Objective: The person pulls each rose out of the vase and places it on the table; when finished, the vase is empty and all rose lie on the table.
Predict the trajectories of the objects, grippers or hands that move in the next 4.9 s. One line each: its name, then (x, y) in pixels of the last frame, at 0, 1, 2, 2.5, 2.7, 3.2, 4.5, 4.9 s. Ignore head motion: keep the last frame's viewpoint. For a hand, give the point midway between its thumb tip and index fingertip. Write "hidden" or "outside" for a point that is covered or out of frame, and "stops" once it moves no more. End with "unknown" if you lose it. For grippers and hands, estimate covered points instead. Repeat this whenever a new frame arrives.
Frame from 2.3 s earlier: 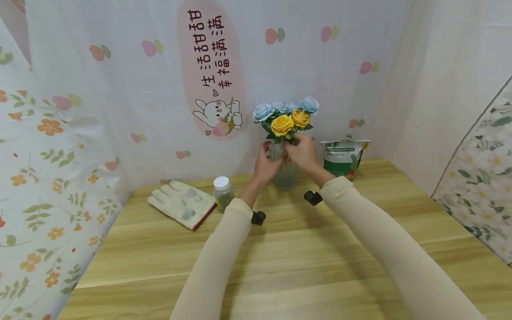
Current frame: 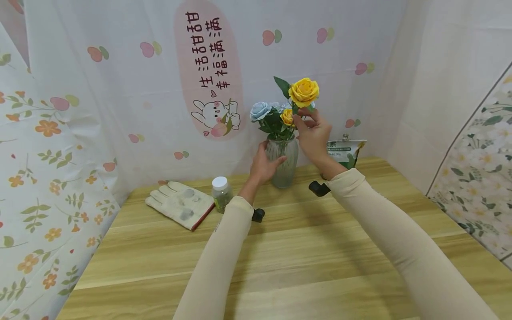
yellow rose: (304, 92) (345, 97) (337, 155) (352, 159) (354, 161) (359, 171) (359, 182) (357, 184)
right hand: (297, 113) (331, 127) (339, 182) (355, 183) (359, 184) (371, 192) (373, 197) (372, 198)

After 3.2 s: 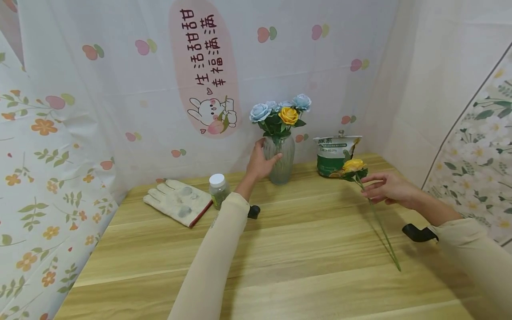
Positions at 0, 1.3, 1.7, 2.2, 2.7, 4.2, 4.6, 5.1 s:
yellow rose: (354, 167) (354, 178) (352, 179) stops
right hand: (366, 188) (369, 193) (367, 194) (365, 195) (370, 190) (321, 161) (310, 146) (299, 134)

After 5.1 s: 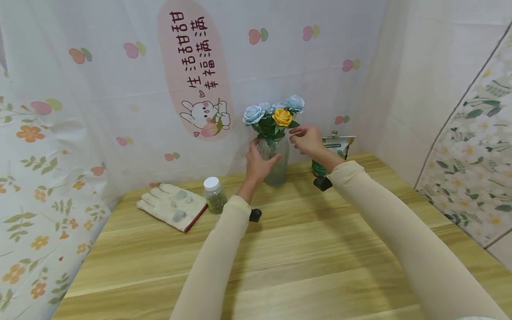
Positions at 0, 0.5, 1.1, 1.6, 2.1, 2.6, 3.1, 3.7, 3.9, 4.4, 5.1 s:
light blue rose: (294, 104) (294, 104) (295, 104) (300, 98) (305, 93) (304, 89) (307, 81) (324, 69) (332, 66) (353, 64) (355, 91)
right hand: (293, 135) (288, 131) (287, 129) (289, 124) (293, 119) (292, 118) (294, 112) (304, 101) (309, 98) (321, 97) (328, 134)

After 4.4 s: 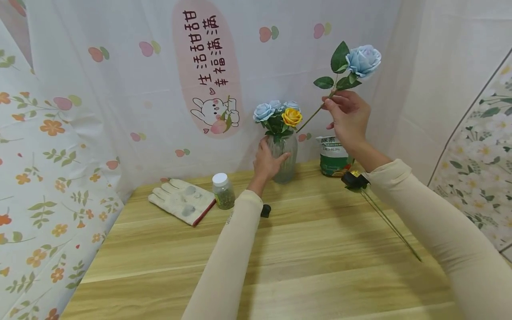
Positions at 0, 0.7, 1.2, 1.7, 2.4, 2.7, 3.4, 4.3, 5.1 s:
light blue rose: (363, 61) (365, 88) (346, 106) (336, 126) (333, 143) (330, 149) (330, 165) (328, 176) (327, 178)
right hand: (331, 95) (337, 131) (337, 152) (339, 166) (345, 177) (346, 182) (348, 193) (349, 201) (349, 195)

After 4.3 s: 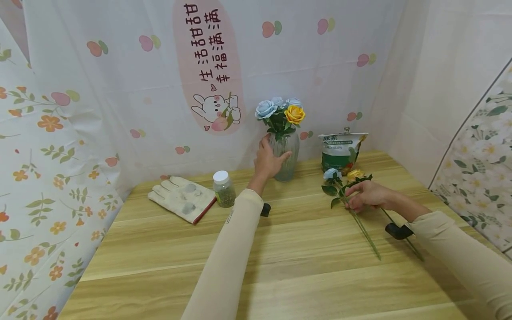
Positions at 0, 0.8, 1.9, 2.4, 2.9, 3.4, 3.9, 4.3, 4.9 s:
right hand: (351, 200) (352, 194) (325, 173) (321, 162) (309, 145) (301, 138) (297, 132) (294, 129) (291, 130)

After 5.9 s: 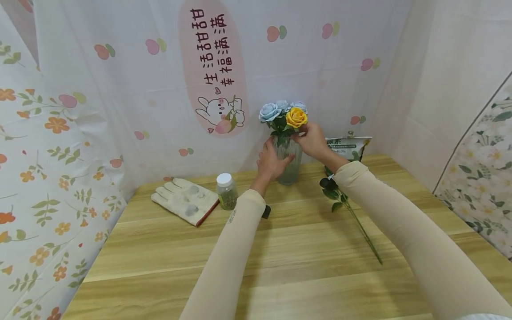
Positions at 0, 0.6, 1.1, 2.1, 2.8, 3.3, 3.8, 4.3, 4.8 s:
yellow rose: (297, 117) (302, 105) (301, 104) (304, 91) (298, 92) (300, 88) (311, 86) (336, 85) (350, 75)
right hand: (295, 133) (299, 120) (299, 121) (298, 115) (297, 118) (297, 114) (303, 110) (316, 105) (331, 112)

